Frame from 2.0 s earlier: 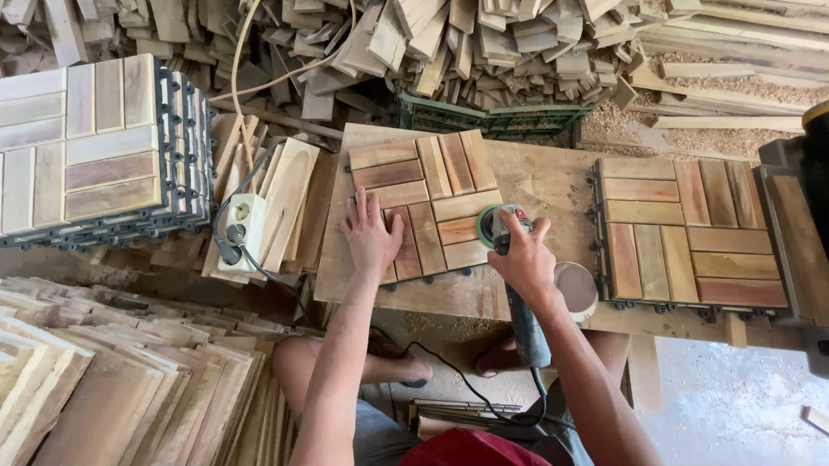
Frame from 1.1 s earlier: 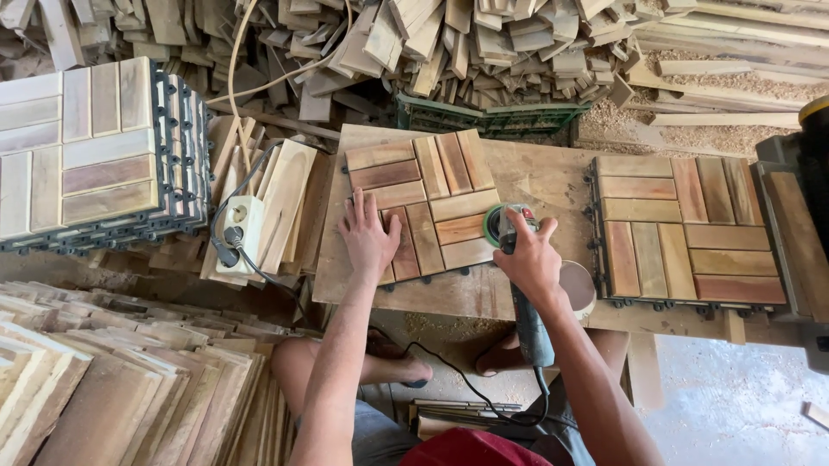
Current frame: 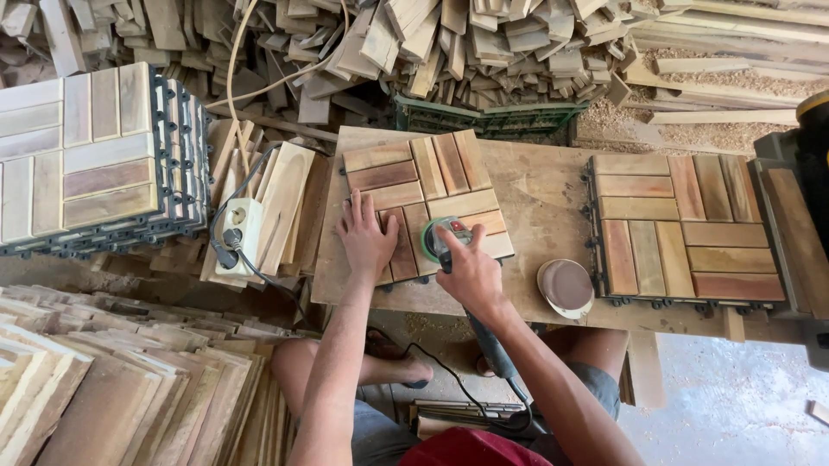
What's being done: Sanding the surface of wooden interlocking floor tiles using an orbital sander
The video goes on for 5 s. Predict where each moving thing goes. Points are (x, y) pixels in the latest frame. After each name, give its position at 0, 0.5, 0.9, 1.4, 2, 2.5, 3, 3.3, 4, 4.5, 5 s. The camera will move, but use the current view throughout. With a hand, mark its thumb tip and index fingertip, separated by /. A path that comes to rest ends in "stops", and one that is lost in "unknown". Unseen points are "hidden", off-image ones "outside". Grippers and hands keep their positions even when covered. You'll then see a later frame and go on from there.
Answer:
handheld power sander with green pad: (470, 295) (501, 287) (518, 280) (522, 276) (469, 286) (489, 282) (504, 274) (469, 281) (508, 270) (480, 271) (487, 269)
right hand: (443, 276)/(439, 231) (478, 261)/(479, 219) (499, 252)/(504, 210) (505, 248)/(514, 206) (443, 263)/(441, 222) (466, 259)/(466, 217) (485, 247)/(491, 207) (446, 257)/(444, 216) (489, 243)/(495, 203) (457, 247)/(458, 206) (466, 244)/(468, 204)

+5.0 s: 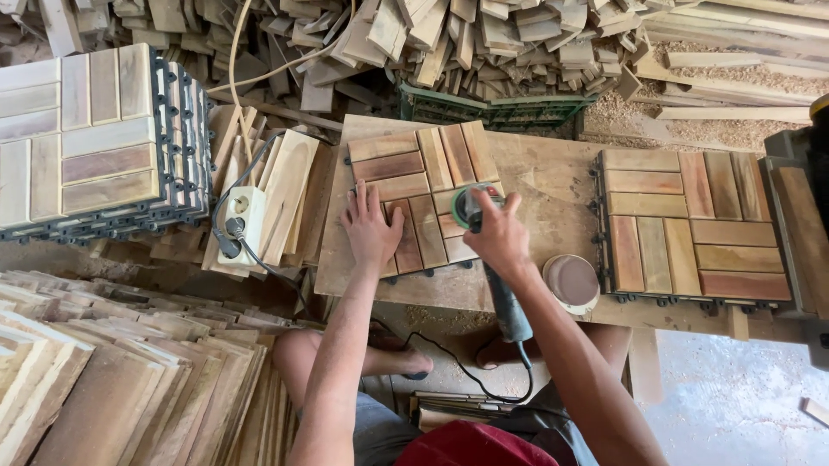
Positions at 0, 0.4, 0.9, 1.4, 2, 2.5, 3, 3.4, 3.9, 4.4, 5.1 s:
handheld power sander with green pad: (495, 263) (518, 259) (476, 263) (502, 259) (492, 257) (496, 253) (497, 251) (505, 251) stops
right hand: (473, 236)/(476, 196) (499, 231)/(507, 191) (452, 239)/(450, 198) (483, 233)/(489, 189) (467, 232)/(469, 188) (475, 225)/(480, 184) (478, 223)/(484, 181) (485, 223)/(493, 180) (499, 223)/(508, 181) stops

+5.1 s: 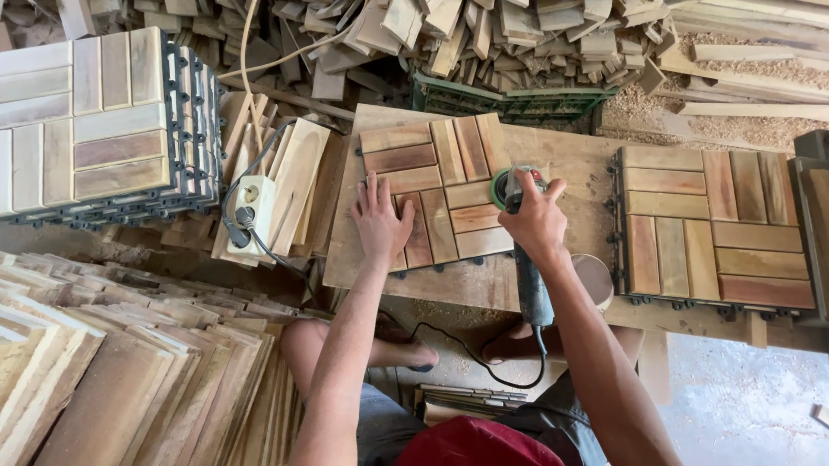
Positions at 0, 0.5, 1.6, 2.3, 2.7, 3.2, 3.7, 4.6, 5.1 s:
handheld power sander with green pad: (525, 247) (526, 248) (537, 252) (524, 252) (501, 255) (528, 255) (517, 255) (524, 259) (505, 265)
right hand: (508, 218)/(518, 175) (510, 218)/(520, 176) (521, 222)/(534, 179) (505, 223)/(515, 180) (479, 227)/(484, 184) (510, 226)/(518, 182) (497, 228)/(503, 185) (506, 232)/(513, 190) (487, 238)/(491, 196)

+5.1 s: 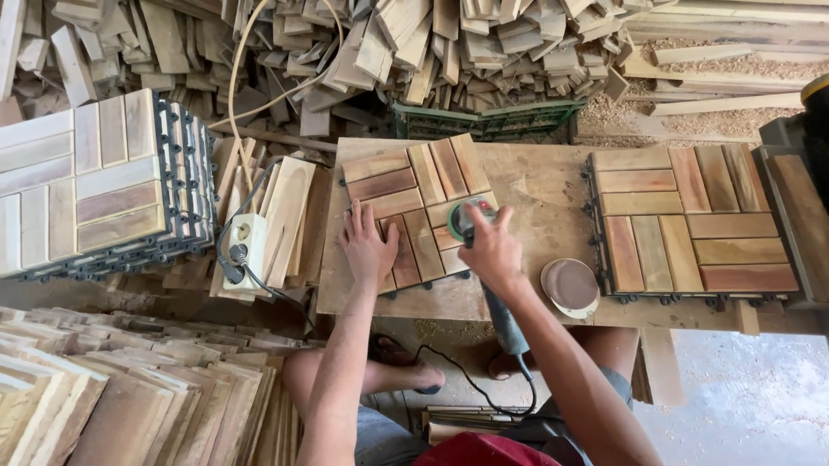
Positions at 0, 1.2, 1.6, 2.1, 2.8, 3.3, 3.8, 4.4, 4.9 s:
handheld power sander with green pad: (490, 277) (480, 287) (497, 287) (510, 280) (502, 287) (518, 286) (483, 303) (525, 296) (491, 313)
right hand: (469, 252)/(469, 211) (456, 264)/(453, 223) (473, 263)/(471, 222) (492, 251)/(497, 211) (478, 261)/(478, 221) (499, 258)/(504, 218) (455, 282)/(449, 238) (505, 267)/(511, 226) (462, 292)/(456, 248)

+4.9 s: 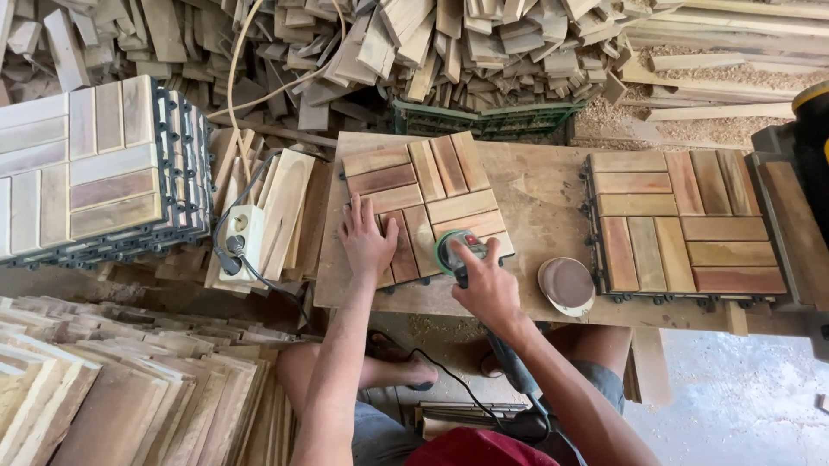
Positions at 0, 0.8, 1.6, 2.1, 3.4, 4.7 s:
handheld power sander with green pad: (487, 311) (505, 305) (522, 309) (521, 305) (528, 290) (525, 288)
right hand: (459, 290)/(454, 245) (483, 277)/(486, 235) (500, 283)/(505, 240) (498, 274)/(506, 232) (507, 262)/(513, 219) (503, 260)/(509, 216)

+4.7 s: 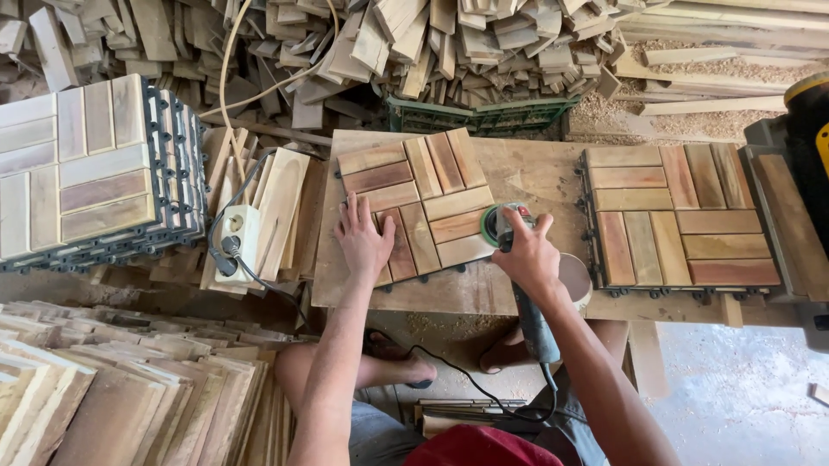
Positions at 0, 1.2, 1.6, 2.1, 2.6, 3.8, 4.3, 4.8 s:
handheld power sander with green pad: (522, 283) (502, 283) (489, 285) (492, 282) (494, 281) (514, 278) (508, 279) (497, 284)
right hand: (501, 256)/(506, 212) (479, 258)/(480, 214) (464, 262)/(464, 217) (468, 258)/(468, 214) (469, 257)/(470, 213) (492, 252)/(496, 208) (488, 252)/(491, 209) (473, 259)/(474, 215)

